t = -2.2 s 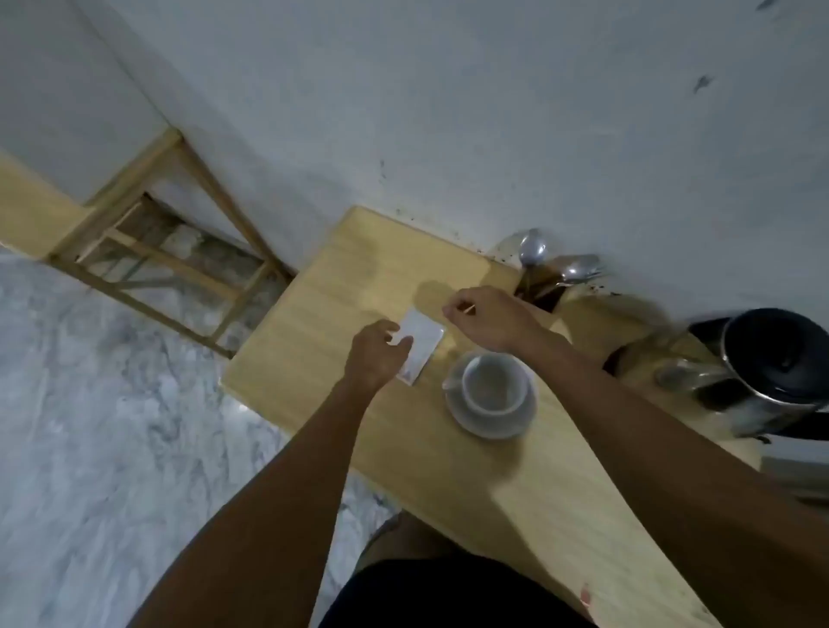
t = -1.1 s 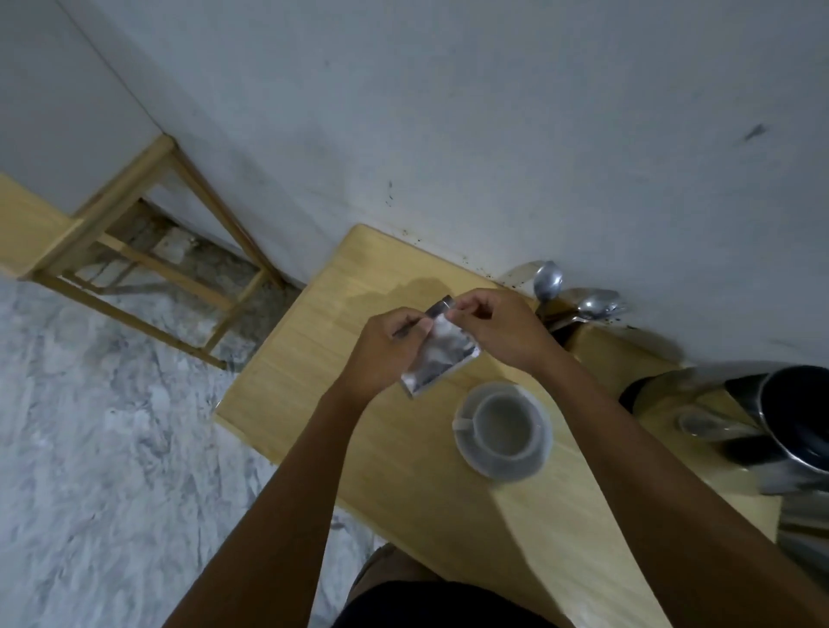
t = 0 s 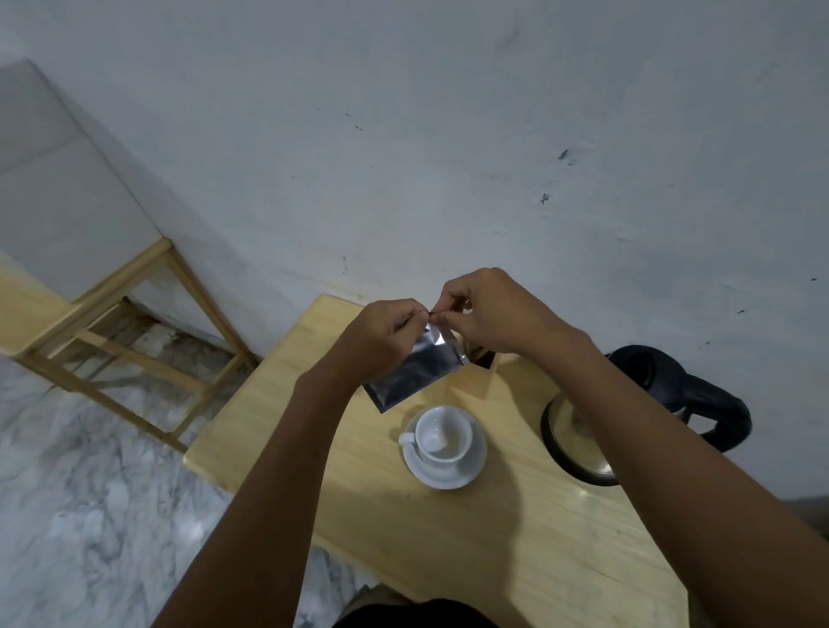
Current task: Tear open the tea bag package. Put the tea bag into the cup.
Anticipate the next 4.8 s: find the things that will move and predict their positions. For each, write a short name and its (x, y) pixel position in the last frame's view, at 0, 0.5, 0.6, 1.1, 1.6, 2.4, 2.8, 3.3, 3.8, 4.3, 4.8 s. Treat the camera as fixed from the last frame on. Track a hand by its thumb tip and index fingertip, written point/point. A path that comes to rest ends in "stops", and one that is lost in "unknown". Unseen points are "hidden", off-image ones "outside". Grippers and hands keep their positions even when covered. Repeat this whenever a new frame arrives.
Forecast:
silver foil tea packet: (414, 366) (410, 357) (409, 352) (417, 340) (422, 329) (422, 340) (402, 333) (386, 350) (353, 377) (366, 382) (415, 411)
narrow foil packet strip: hidden hidden hidden hidden hidden hidden hidden (452, 377) (394, 411) (401, 413) (401, 413)
left hand: (420, 314)/(417, 337) (416, 303)/(424, 323) (416, 297)/(424, 313) (415, 280)/(429, 300) (424, 282)/(431, 301) (430, 289)/(442, 307) (409, 287)/(419, 305) (376, 307)/(390, 320) (342, 348)/(355, 349) (354, 350)/(366, 351) (419, 383)/(391, 400)
right hand: (436, 318)/(436, 322) (425, 305)/(426, 308) (423, 301)/(425, 305) (432, 286)/(433, 289) (430, 291)/(432, 290) (442, 299)/(439, 294) (439, 306)/(439, 306) (469, 364)/(469, 362) (402, 385)/(399, 388) (415, 359)/(409, 363) (428, 424)/(456, 396)

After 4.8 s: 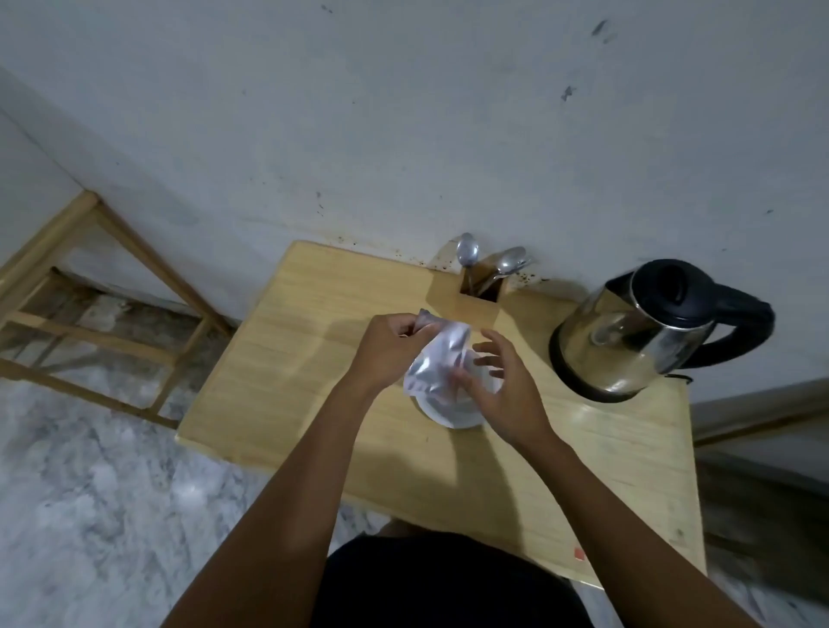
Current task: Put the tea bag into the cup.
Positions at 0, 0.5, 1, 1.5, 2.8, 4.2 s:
silver foil tea packet: (437, 357) (471, 368) (480, 362) (471, 360) stops
left hand: (437, 328)/(409, 349) (470, 336)/(463, 367) (428, 383)/(431, 380) stops
right hand: (452, 370)/(475, 336) (494, 405)/(491, 388) (506, 370)/(505, 381) (500, 359)/(495, 357) (502, 356)/(504, 344) (501, 353)/(504, 349)

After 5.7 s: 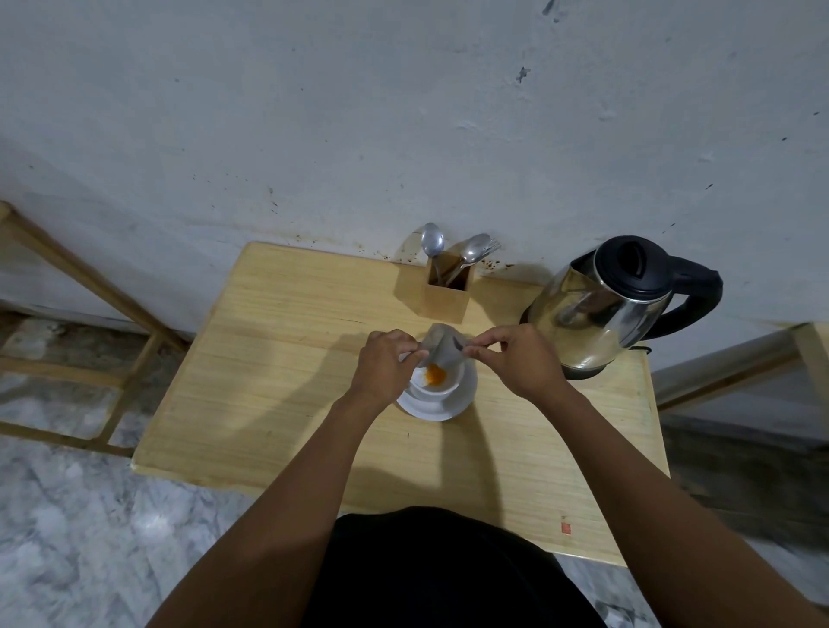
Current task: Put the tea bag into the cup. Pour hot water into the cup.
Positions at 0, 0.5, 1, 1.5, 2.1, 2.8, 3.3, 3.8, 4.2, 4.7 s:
silver foil tea packet: (440, 347) (445, 346) (446, 350) (442, 351) (432, 361) (353, 373) stops
left hand: (424, 353)/(420, 358) (425, 349)/(423, 353) (425, 348)/(422, 349) (420, 332)/(417, 333) (424, 344)/(425, 361) (352, 356)/(342, 364) (369, 386)/(358, 366) (397, 365)/(399, 362) (405, 366)/(406, 383) (406, 361)/(409, 378)
right hand: (466, 345)/(470, 345) (464, 343)/(468, 344) (466, 346)/(470, 347) (470, 356)/(471, 356) (463, 371)/(461, 365) (409, 382)/(432, 344) (407, 381)/(432, 343) (418, 375)/(444, 336) (587, 325)/(593, 312) (666, 264)/(666, 268)

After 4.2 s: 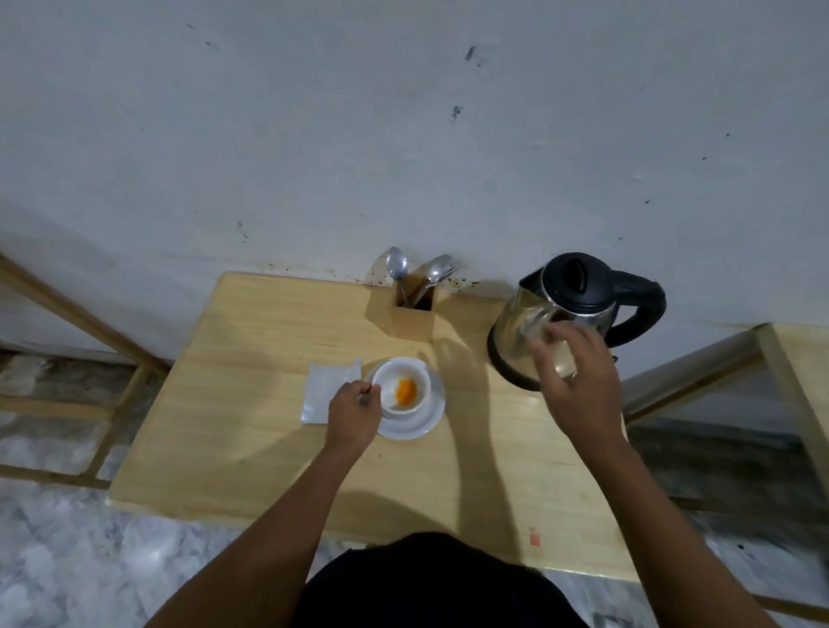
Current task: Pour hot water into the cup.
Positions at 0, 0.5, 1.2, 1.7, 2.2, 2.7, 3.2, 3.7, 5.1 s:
steel electric kettle with black handle: (557, 320) (561, 322) (560, 321) (534, 329) (498, 358) (502, 372) (508, 371) (517, 367) (533, 367)
left hand: (375, 387)/(377, 403) (374, 382)/(379, 399) (380, 383)/(384, 395) (380, 382)/(378, 388) stops
right hand: (534, 341)/(541, 328) (609, 279)/(614, 281) (609, 292)/(641, 317) (568, 297)/(625, 307) (491, 325)/(546, 326) (462, 333)/(525, 326) (461, 331)/(525, 318) (467, 328)/(532, 315) (479, 330)/(547, 312)

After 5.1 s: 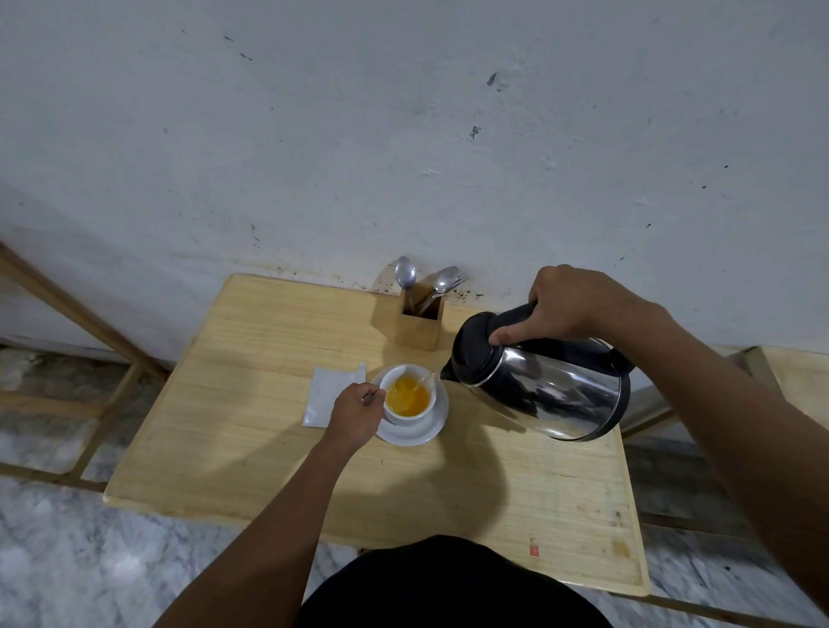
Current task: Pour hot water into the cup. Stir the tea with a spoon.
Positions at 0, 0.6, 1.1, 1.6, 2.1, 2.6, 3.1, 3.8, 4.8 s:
steel electric kettle with black handle: (539, 377) (541, 376) (540, 377) (525, 373) (551, 334) (553, 329) (553, 338) (565, 335) (565, 335)
left hand: (381, 390)/(384, 393) (381, 391)/(384, 394) (381, 390)/(384, 394) (381, 389)/(384, 393) (376, 393)/(387, 410) (374, 393)/(384, 410) (376, 394)/(383, 408) (381, 391)/(385, 398) (380, 390)/(384, 395)
right hand: (489, 339)/(553, 325) (491, 337)/(557, 321) (493, 339)/(559, 322) (533, 335)/(591, 339) (604, 300)/(635, 327) (615, 293)/(630, 318) (630, 286)/(631, 328) (513, 292)/(512, 284) (400, 282)/(401, 291)

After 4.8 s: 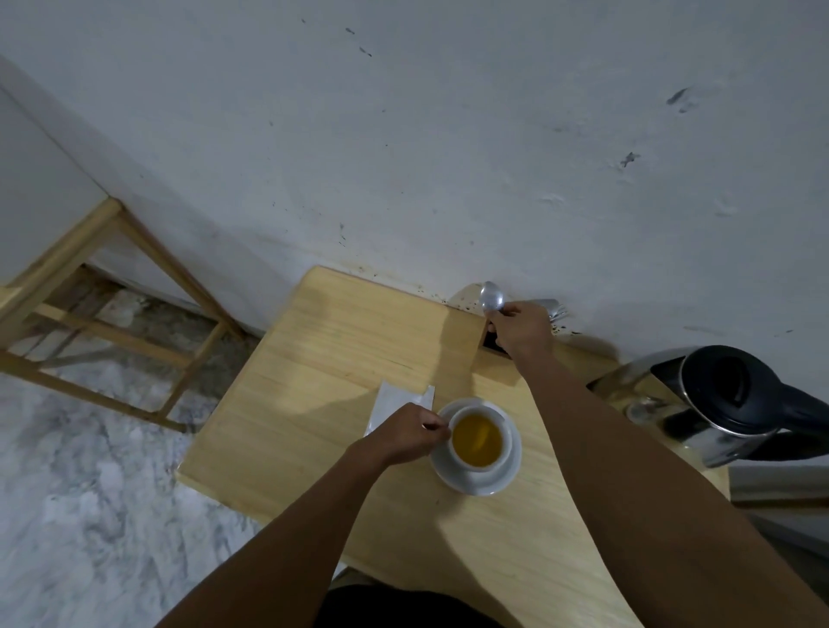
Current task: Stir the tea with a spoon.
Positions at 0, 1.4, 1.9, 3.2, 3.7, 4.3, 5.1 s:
metal spoon: (492, 308) (516, 430) (528, 442) (519, 458) (493, 459) (491, 452) (485, 437)
right hand: (487, 309)/(487, 319) (518, 432)/(521, 421) (533, 442)/(519, 448) (545, 469)/(540, 457) (513, 456)/(517, 463) (520, 444)/(519, 444) (505, 431)/(507, 432)

